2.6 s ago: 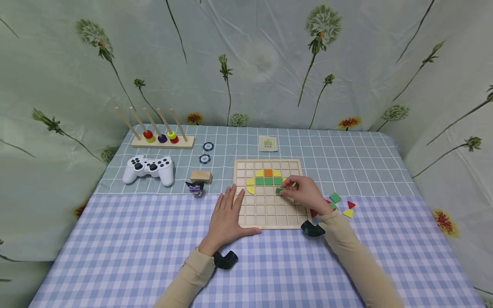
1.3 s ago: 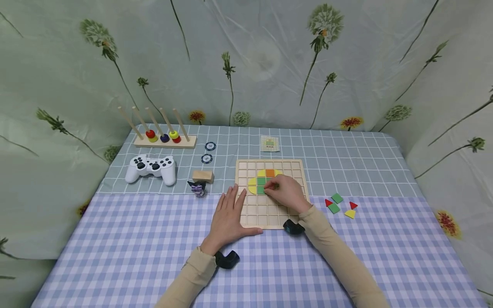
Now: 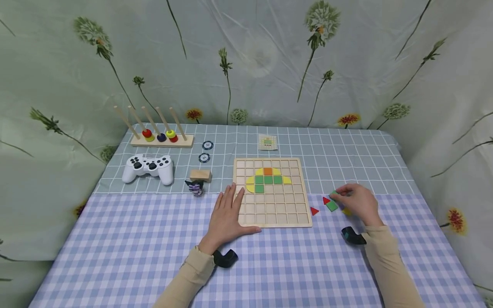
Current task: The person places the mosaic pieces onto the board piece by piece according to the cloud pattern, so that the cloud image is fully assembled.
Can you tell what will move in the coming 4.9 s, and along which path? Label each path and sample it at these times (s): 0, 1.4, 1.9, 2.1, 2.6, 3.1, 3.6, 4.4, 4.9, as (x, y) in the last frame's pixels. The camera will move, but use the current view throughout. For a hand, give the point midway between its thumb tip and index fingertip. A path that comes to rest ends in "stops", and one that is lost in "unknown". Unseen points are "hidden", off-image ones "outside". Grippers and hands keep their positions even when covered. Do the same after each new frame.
green square tile: (334, 196) (270, 188) stops
green square tile: (332, 205) (332, 205) (332, 205) (332, 205) (332, 205) (332, 205) (332, 204) (323, 199) (291, 191)
right hand: (335, 196) (270, 189) (269, 188) (269, 188) (291, 188) (330, 196) (330, 206) (321, 202) (290, 193)

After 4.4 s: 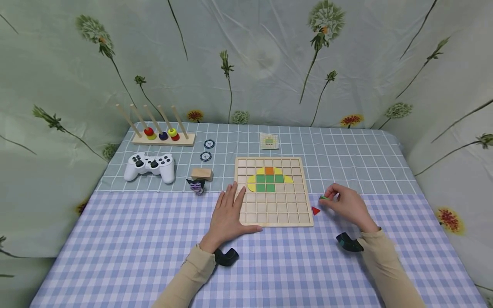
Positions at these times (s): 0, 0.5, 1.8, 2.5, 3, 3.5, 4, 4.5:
green square tile: (324, 198) (292, 190) (280, 188) stops
yellow quarter-circle tile: (350, 211) (350, 211) (350, 211) (350, 211) (349, 211) (350, 213) (344, 206) (309, 185)
right hand: (322, 201) (292, 192) (282, 189) (337, 197) (346, 211) (349, 217) (341, 207) (305, 188)

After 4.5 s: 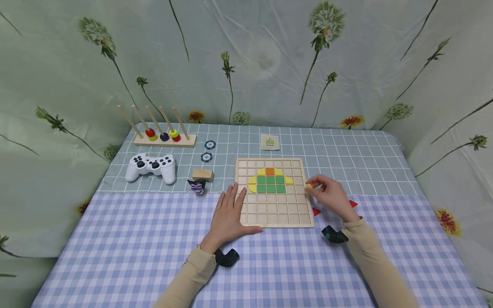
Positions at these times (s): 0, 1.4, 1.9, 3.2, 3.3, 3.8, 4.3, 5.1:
yellow quarter-circle tile: (309, 186) (290, 187) stops
red triangle tile: (328, 201) (328, 201) (328, 201) (281, 194) (274, 194) (262, 198) stops
right hand: (306, 188) (297, 187) (327, 193) (279, 197) (272, 198) (259, 200) (259, 200) (293, 192)

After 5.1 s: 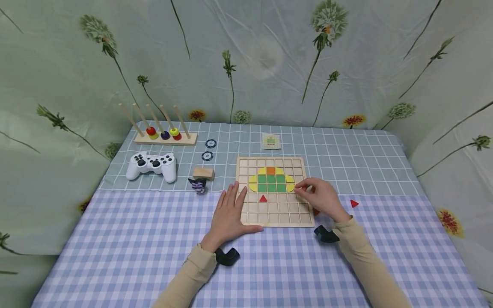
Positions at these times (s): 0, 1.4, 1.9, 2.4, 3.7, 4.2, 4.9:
red triangle tile: (316, 211) (320, 209) (321, 211) (313, 202) (272, 198) stops
right hand: (294, 192) (318, 212) (318, 215) (311, 207) (270, 199) (280, 198) (337, 196)

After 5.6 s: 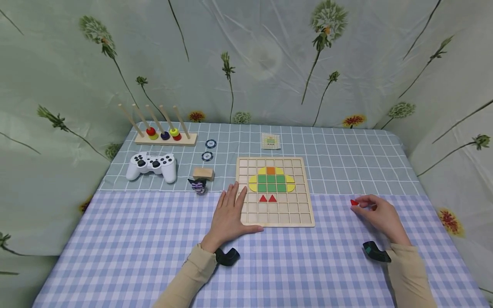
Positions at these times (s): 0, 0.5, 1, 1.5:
red triangle tile: (354, 203) (351, 203) (306, 198) hidden
right hand: (354, 206) (348, 205) (305, 201) unknown

